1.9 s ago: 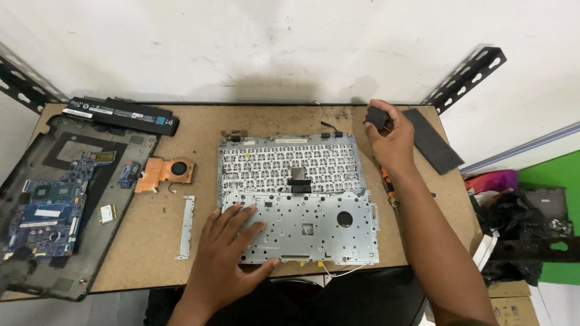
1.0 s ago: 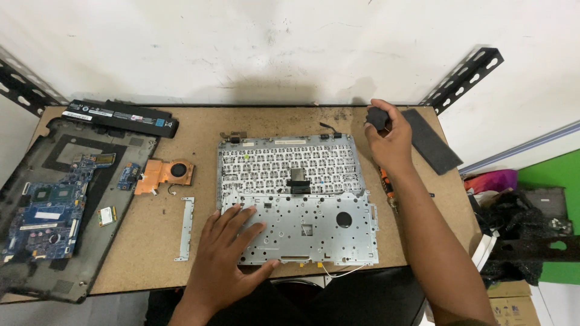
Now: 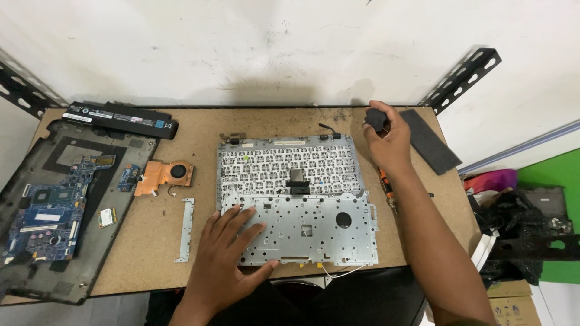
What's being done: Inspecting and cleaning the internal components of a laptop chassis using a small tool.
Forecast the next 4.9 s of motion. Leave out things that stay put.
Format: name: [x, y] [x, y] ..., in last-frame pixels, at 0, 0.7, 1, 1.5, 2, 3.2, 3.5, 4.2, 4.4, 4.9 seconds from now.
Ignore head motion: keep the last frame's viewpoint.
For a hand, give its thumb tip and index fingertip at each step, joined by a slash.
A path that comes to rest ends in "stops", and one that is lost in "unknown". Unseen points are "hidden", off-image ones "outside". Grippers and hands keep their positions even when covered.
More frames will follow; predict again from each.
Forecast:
right hand: [367, 125]/[368, 104] [365, 125]/[366, 106] [363, 124]/[365, 104] [365, 125]/[368, 103] [373, 124]/[368, 105] [374, 124]/[379, 103] [375, 122]/[381, 106] [368, 123]/[373, 109] [366, 124]/[368, 110] [371, 128]/[360, 117]

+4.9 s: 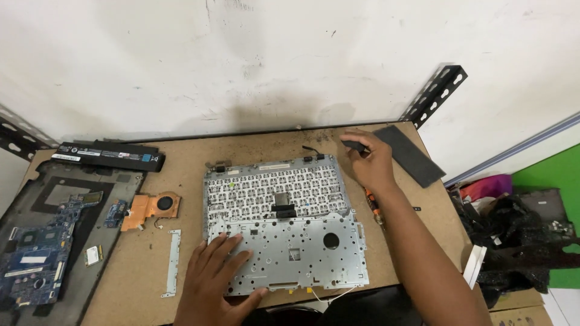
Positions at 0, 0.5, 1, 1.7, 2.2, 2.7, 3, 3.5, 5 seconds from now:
right hand: [352, 149]/[340, 139] [346, 151]/[338, 135] [346, 143]/[343, 121] [341, 152]/[341, 140] [351, 148]/[343, 133] [346, 146]/[343, 134] [350, 151]/[342, 137] [346, 140]/[337, 135] [346, 146]/[344, 139]

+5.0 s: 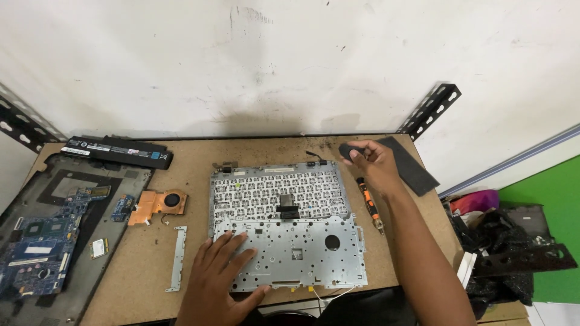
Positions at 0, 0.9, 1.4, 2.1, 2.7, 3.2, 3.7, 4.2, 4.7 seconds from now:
right hand: [349, 153]/[347, 147] [349, 156]/[353, 154] [348, 161]/[358, 162] [348, 162]/[348, 150] [345, 162]/[342, 154] stops

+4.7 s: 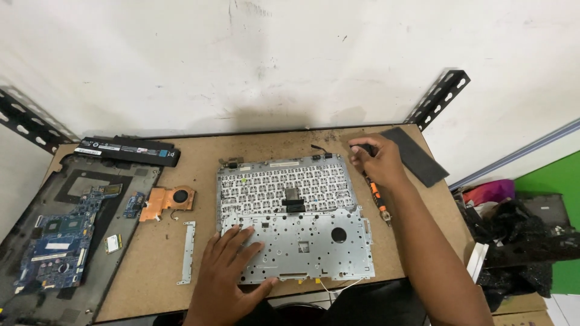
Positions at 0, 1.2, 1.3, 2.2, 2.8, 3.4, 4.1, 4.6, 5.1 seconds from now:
small black foam piece: [363, 149] [363, 144] [361, 145] [361, 142] [359, 144] [345, 142] [334, 143] [332, 149] [331, 148]
right hand: [353, 148]/[349, 145] [357, 149]/[354, 134] [353, 151]/[352, 141] [358, 146]/[355, 134] [360, 149]/[351, 140] [338, 148]/[340, 139] [338, 150]/[334, 149] [335, 154]/[336, 152] [335, 154]/[335, 150]

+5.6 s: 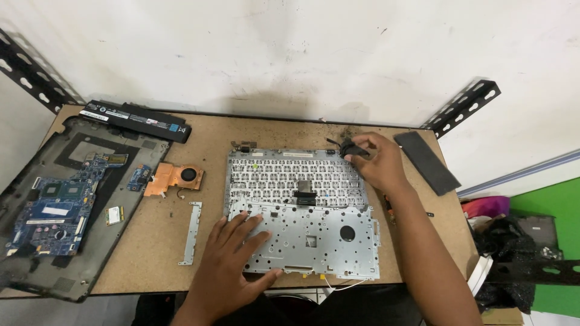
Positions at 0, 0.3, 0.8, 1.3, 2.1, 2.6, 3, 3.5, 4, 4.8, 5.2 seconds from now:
small black foam piece: [351, 149] [351, 149] [354, 150] [359, 148] [354, 152] [352, 148] [353, 149] [355, 143] [350, 143] [322, 150] [323, 150]
right hand: [345, 158]/[352, 143] [345, 159]/[349, 127] [351, 153]/[347, 141] [357, 150]/[350, 141] [347, 154]/[344, 147] [344, 154]/[343, 142] [346, 155]/[347, 147] [349, 147]/[353, 142] [348, 151]/[348, 148] [317, 156]/[317, 149] [316, 157]/[317, 153]

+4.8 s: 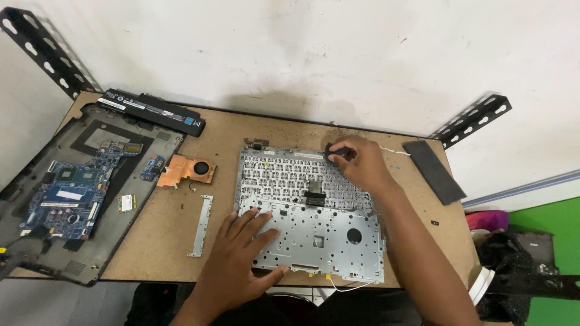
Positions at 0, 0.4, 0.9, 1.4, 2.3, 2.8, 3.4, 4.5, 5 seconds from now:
small black foam piece: [334, 152] [335, 152] [361, 133] [365, 137] [362, 142] [357, 147] [353, 147] stops
right hand: [329, 157]/[329, 151] [328, 159]/[329, 155] [358, 138]/[361, 129] [374, 137]/[363, 129] [359, 143]/[359, 133] [348, 142]/[350, 138] [340, 148]/[342, 142] [341, 149]/[345, 139] [344, 152]/[340, 141]

